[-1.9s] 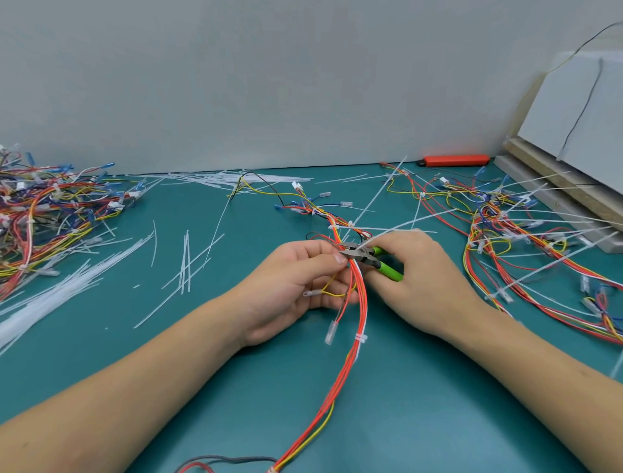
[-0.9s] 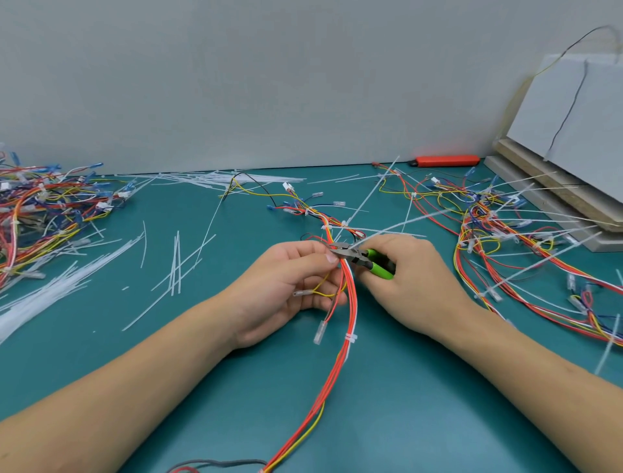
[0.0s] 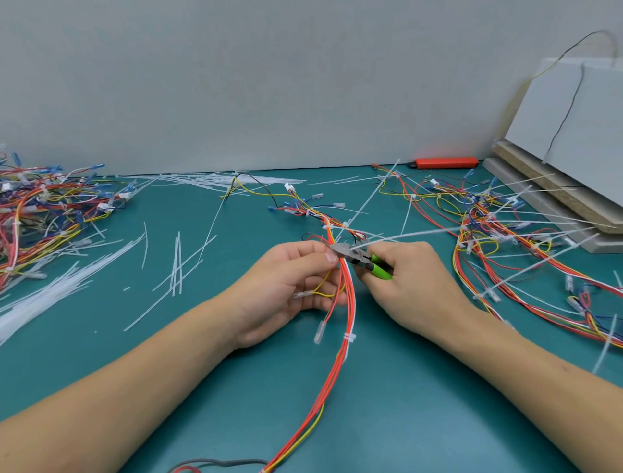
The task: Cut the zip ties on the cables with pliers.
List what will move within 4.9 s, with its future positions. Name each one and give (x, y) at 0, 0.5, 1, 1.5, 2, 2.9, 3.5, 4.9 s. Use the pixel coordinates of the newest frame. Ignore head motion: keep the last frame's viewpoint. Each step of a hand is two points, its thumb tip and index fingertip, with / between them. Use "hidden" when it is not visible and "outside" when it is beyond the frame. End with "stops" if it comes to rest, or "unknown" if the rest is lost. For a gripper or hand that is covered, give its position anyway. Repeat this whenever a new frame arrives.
green-handled cutting pliers: (367, 261) (366, 260) (365, 261) (366, 262) (365, 262) (391, 240) (419, 220) (366, 258)
red, yellow and white wire harness: (349, 281) (350, 280) (348, 281) (349, 282) (349, 283) (344, 279) (333, 281) (343, 286)
left hand: (338, 260)/(337, 271) (337, 261)/(338, 272) (336, 263)/(335, 273) (336, 263)/(334, 272) (336, 261)/(340, 268) (334, 257)/(335, 265) (313, 227)/(325, 258) (324, 243)/(336, 245)
right hand: (359, 267)/(380, 277) (355, 268)/(351, 256) (353, 267)/(346, 255) (355, 266)/(360, 270) (358, 268)/(347, 262) (364, 234)/(378, 270) (394, 213)/(372, 226) (353, 265)/(367, 275)

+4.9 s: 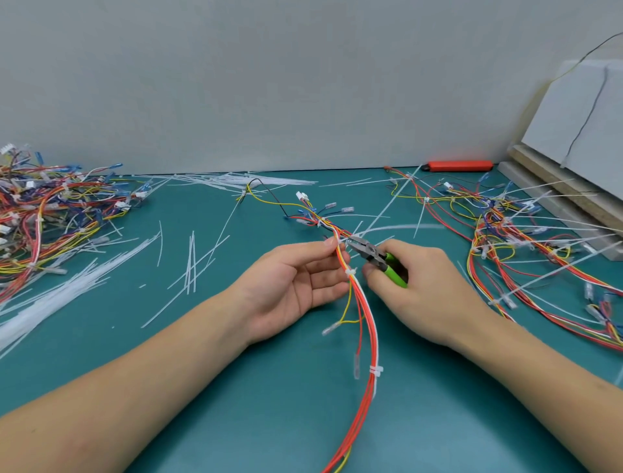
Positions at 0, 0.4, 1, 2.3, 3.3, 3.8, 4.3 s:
red, yellow and white wire harness: (357, 289) (358, 289) (376, 301) stops
left hand: (339, 245)/(351, 247) (337, 246)/(350, 248) (348, 261)/(361, 265) (351, 259)/(359, 267) (349, 259)/(362, 265) (349, 260)/(357, 269) (350, 259)/(357, 269)
right hand: (367, 268)/(381, 278) (366, 270)/(381, 277) (367, 274)/(363, 277) (370, 272)/(370, 273) (370, 274)/(365, 275) (367, 270)/(365, 274) (364, 269)/(364, 269)

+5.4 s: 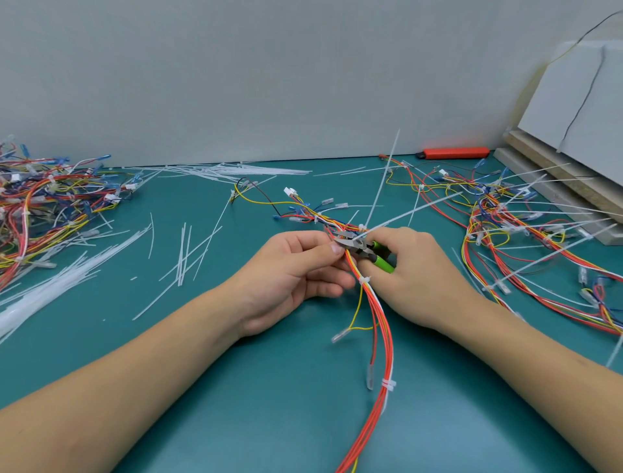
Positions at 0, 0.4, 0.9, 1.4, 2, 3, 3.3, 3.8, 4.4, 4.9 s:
green-handled cutting pliers: (373, 254) (371, 254) (372, 255) (370, 254) (372, 255) (372, 255) (372, 254) (404, 228) (387, 238) (382, 245)
red, yellow and white wire harness: (369, 290) (369, 290) (369, 290) (365, 288) (368, 289) (367, 289) (366, 289) (357, 287) (348, 288) (343, 299)
left hand: (342, 248)/(350, 258) (341, 248)/(350, 259) (342, 248)/(348, 258) (340, 247)/(350, 256) (342, 248)/(348, 257) (341, 249)/(351, 258) (341, 247)/(350, 260) (335, 241)/(343, 250) (330, 237)/(345, 244) (340, 246)/(342, 248)
right hand: (358, 256)/(357, 259) (359, 255)/(380, 268) (359, 259)/(357, 260) (359, 254)/(365, 264) (360, 259)/(359, 261) (359, 258)/(358, 260) (362, 257)/(375, 266) (376, 221)/(412, 254) (363, 239)/(371, 255) (357, 246)/(370, 262)

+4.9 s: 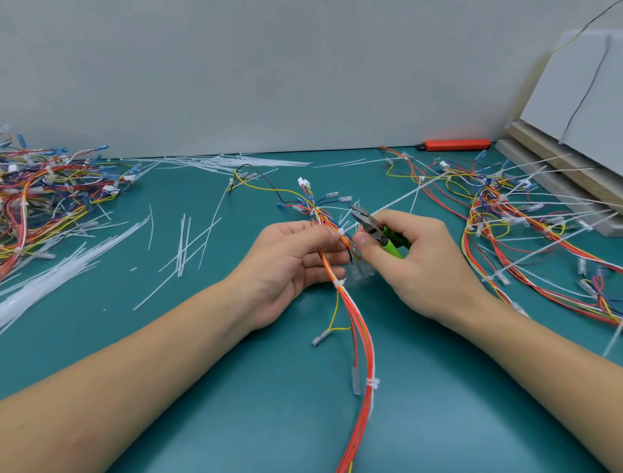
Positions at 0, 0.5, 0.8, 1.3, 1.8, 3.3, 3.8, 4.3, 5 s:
green-handled cutting pliers: (382, 235) (380, 237) (376, 244) (373, 248) (374, 244) (383, 236) (387, 230) (376, 246) (386, 237)
red, yellow and white wire harness: (343, 290) (327, 284) (335, 293) (340, 299) (332, 294) (337, 298) (334, 292) (329, 306) (318, 310)
left hand: (340, 236)/(342, 239) (327, 229)/(332, 225) (339, 239)/(340, 236) (345, 251)/(344, 244) (340, 241)/(339, 237) (344, 244)/(341, 242) (334, 215)/(351, 233) (333, 219)/(348, 248) (320, 217)/(335, 216)
right hand: (357, 236)/(370, 253) (365, 242)/(373, 253) (363, 251)/(367, 257) (363, 251)/(383, 266) (356, 248)/(359, 254) (357, 234)/(379, 252) (364, 231)/(367, 239) (356, 254)/(355, 252) (372, 242)/(377, 242)

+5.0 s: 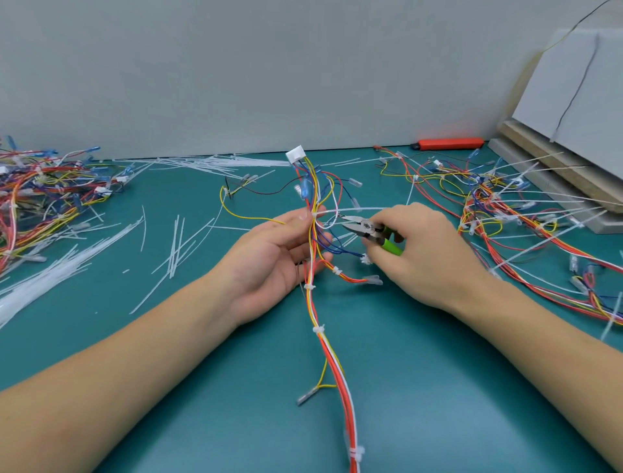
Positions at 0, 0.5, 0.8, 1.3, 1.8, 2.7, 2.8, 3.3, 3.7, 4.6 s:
green-handled cutting pliers: (380, 236) (373, 239) (374, 239) (371, 242) (368, 244) stops
red, yellow and white wire harness: (312, 310) (317, 318) (318, 321) (318, 324) (322, 326) (321, 330) (321, 330) (320, 327) (317, 328) (313, 328)
left hand: (314, 217)/(328, 215) (327, 230)/(344, 224) (328, 232)/(345, 226) (336, 239)/(348, 231) (333, 241)/(346, 232) (334, 244)/(351, 236) stops
right hand: (366, 241)/(371, 241) (362, 243)/(372, 254) (362, 241)/(370, 252) (356, 243)/(365, 252) (356, 246)/(365, 250) (356, 247)/(376, 258) (358, 246)/(378, 259) (356, 245)/(371, 255) (354, 246)/(377, 256) (356, 247)/(380, 258)

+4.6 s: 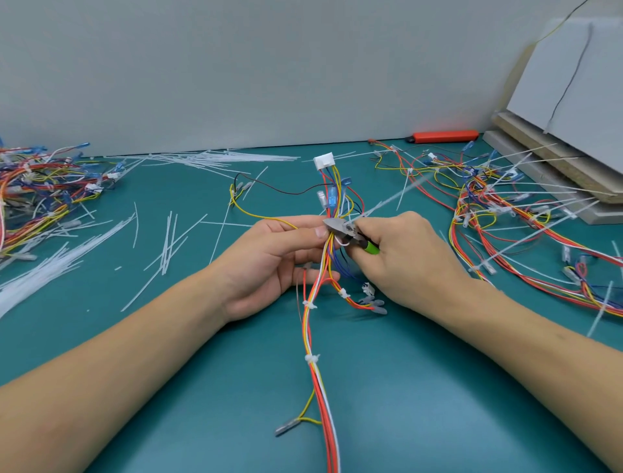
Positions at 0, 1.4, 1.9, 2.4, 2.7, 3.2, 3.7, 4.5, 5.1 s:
right hand: (350, 241)/(374, 251) (350, 242)/(358, 248) (346, 241)/(363, 254) (348, 241)/(373, 256) (350, 241)/(375, 255) (348, 242)/(370, 251) (346, 242)/(350, 230) (350, 242)/(363, 248) (350, 242)/(380, 256)

